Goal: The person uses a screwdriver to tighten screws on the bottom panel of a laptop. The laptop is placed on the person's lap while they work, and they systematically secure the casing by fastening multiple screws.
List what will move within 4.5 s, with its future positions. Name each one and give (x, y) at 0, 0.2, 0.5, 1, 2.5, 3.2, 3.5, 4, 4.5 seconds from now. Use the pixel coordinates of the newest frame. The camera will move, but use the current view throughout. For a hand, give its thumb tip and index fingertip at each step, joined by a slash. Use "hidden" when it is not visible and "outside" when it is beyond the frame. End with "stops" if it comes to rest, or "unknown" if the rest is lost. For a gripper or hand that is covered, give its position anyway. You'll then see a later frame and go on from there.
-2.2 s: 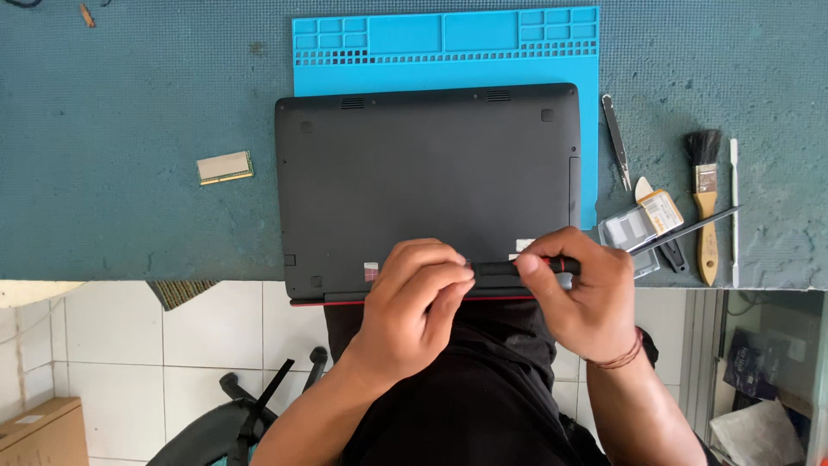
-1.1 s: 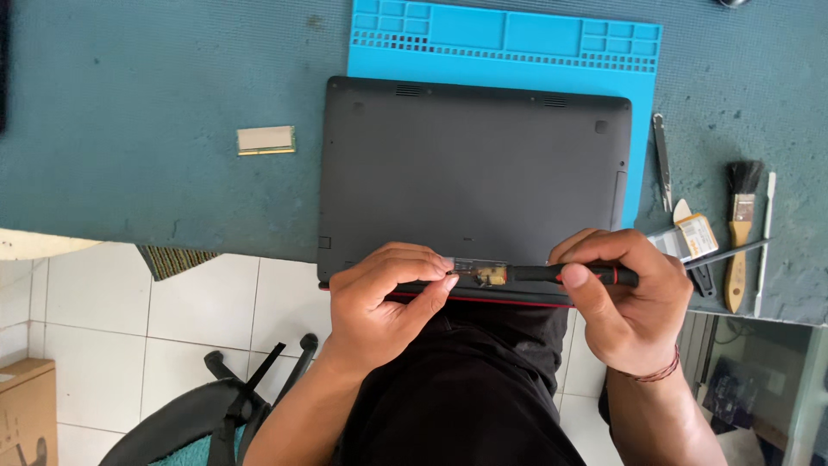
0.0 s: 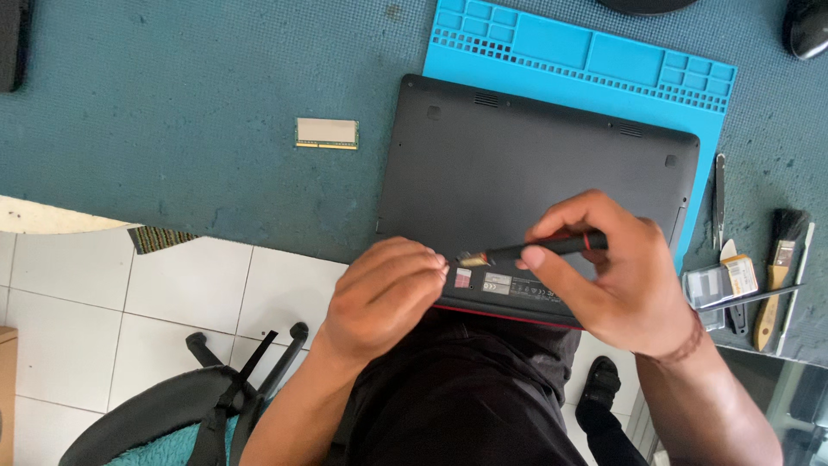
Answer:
black and red screwdriver: (528, 251) (488, 211) (444, 129) (412, 110) (451, 141) (440, 120) (414, 116) (397, 123) (396, 129)
left hand: (441, 275)/(441, 279) (432, 232)/(417, 211) (432, 211)/(392, 154) (432, 208)/(389, 150) (408, 175)/(403, 175) (418, 180)/(384, 136) (417, 184)/(386, 148) (415, 184)/(386, 148) (415, 192)/(386, 149)
right hand: (529, 251)/(539, 238) (488, 218)/(494, 204) (451, 136)/(448, 100) (428, 109)/(408, 87) (464, 142)/(457, 102) (447, 115)/(453, 107) (417, 110)/(417, 105) (406, 118)/(404, 112) (401, 135)/(429, 120)

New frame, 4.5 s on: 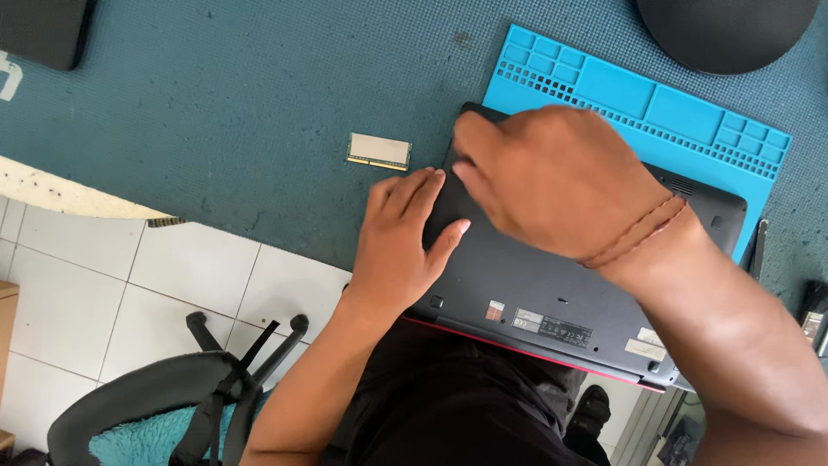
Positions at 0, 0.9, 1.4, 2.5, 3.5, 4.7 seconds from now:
black and red screwdriver: (464, 163) (460, 173) hidden (461, 163) (459, 165) (561, 356)
left hand: (465, 221)/(441, 174) (463, 222)/(442, 175) (464, 221)/(441, 174) (465, 222)/(442, 174) (464, 222)/(440, 177) (512, 360)/(516, 357)
right hand: (465, 167)/(497, 156) (472, 180)/(469, 152) (460, 158)/(508, 155) (477, 179)/(491, 154) (470, 177)/(501, 161) (563, 361)/(562, 354)

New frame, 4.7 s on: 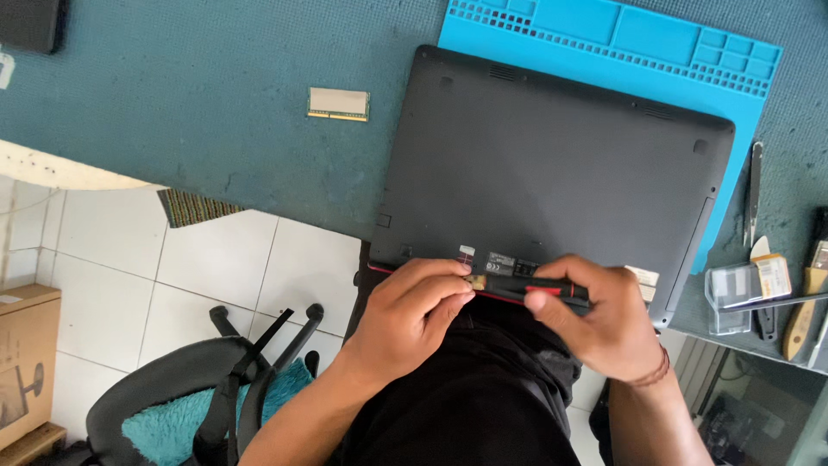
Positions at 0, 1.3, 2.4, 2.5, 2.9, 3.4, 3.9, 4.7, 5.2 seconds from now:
black and red screwdriver: (524, 287) (579, 325) (547, 288) (541, 283) (516, 274) (486, 284) (476, 279) (471, 283) (476, 277)
left hand: (469, 290)/(473, 287) (496, 324)/(481, 321) (461, 303)/(449, 277) (458, 295)/(447, 276) (469, 293)/(459, 271) (465, 289)/(460, 272) stops
right hand: (532, 297)/(532, 291) (608, 321)/(602, 318) (549, 293)/(578, 269) (548, 286)/(562, 266) (522, 279)/(521, 243) (492, 287)/(480, 272) (492, 298)/(474, 268) (479, 279)/(522, 306) (463, 283)/(515, 288)

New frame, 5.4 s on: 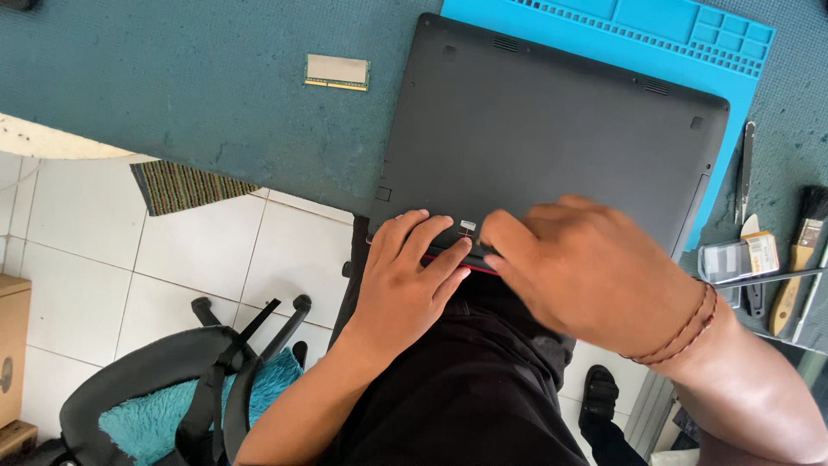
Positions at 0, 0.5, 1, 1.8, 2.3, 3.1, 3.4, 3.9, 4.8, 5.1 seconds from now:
black and red screwdriver: (484, 243) (485, 242) (509, 242) (550, 242) (562, 268) (542, 248) (526, 257) (534, 258) (522, 251) (447, 222)
left hand: (464, 260)/(464, 244) (464, 259)/(465, 244) (466, 260)/(464, 243) (473, 263)/(463, 228) (497, 273)/(498, 269) (420, 258)/(418, 256) (431, 260)/(431, 255) (443, 257)/(443, 255) (433, 267)/(433, 258) (374, 239)/(365, 198)
right hand: (494, 258)/(519, 252) (465, 249)/(534, 253) (460, 251)/(533, 261) (548, 249)/(555, 232) (572, 270)/(577, 253) (568, 241)/(567, 237) (546, 252)/(550, 243) (551, 253)/(559, 242) (533, 236)/(544, 237) (448, 230)/(450, 205)

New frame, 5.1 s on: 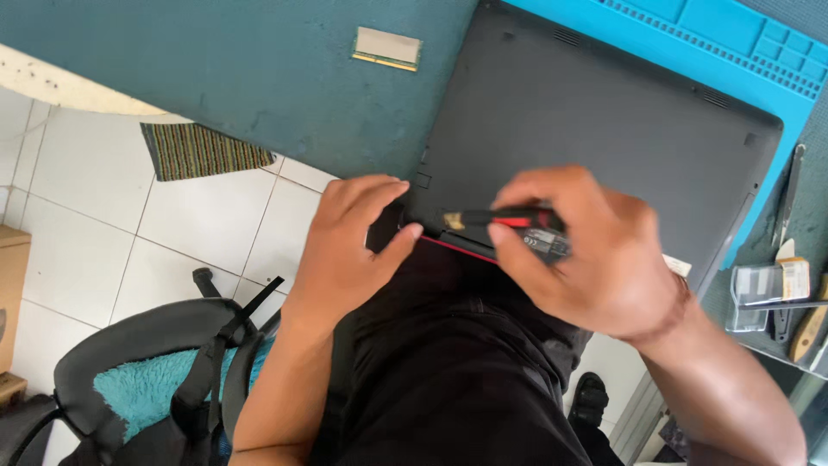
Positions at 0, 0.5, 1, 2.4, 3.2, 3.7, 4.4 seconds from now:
black and red screwdriver: (502, 217) (413, 211) hidden hidden hidden hidden hidden
left hand: (413, 227)/(407, 183) (421, 240)/(410, 196) (411, 235)/(414, 189) (414, 227)/(413, 197) (414, 225)/(403, 181) (405, 225)/(408, 203) (413, 224)/(399, 221)
right hand: (502, 226)/(508, 200) (421, 213)/(400, 188) (408, 191)/(394, 201) (454, 192)/(438, 213) (446, 196)/(433, 213) (391, 200)/(442, 225) (439, 197)/(442, 226)

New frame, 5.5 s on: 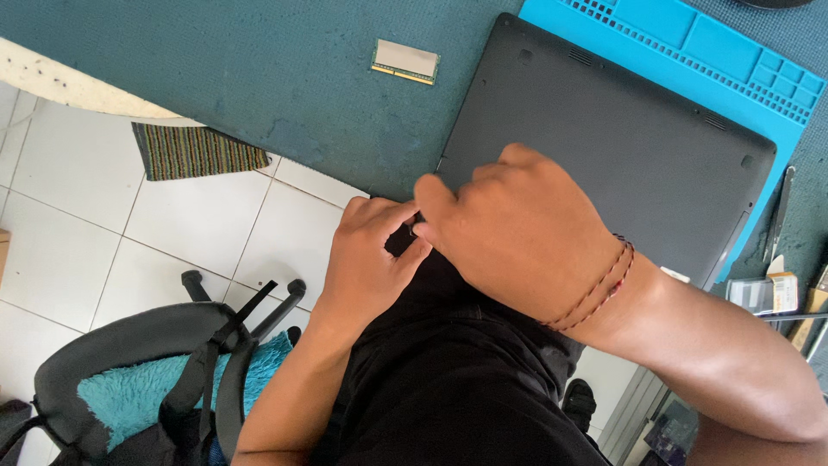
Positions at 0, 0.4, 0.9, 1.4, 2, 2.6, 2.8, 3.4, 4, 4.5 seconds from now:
black and red screwdriver: hidden hidden (468, 209) (612, 258) (635, 314) (652, 326) (643, 331) (640, 326) (649, 332) (717, 319)
left hand: (428, 235)/(424, 206) (428, 233)/(416, 226) (436, 234)/(423, 203) (455, 234)/(438, 224) (584, 311)/(584, 297) (579, 308)/(579, 306) (587, 319)/(587, 314) (578, 309)/(579, 314) (600, 331)/(599, 332) (619, 313)/(620, 294)
right hand: (422, 222)/(467, 218) (462, 213)/(466, 236) (454, 220)/(481, 203) (634, 244)/(633, 255) (645, 322)/(649, 310) (679, 337)/(688, 322) (666, 341)/(674, 323) (659, 333)/(669, 318) (662, 334)/(664, 329) (714, 318)/(729, 305)

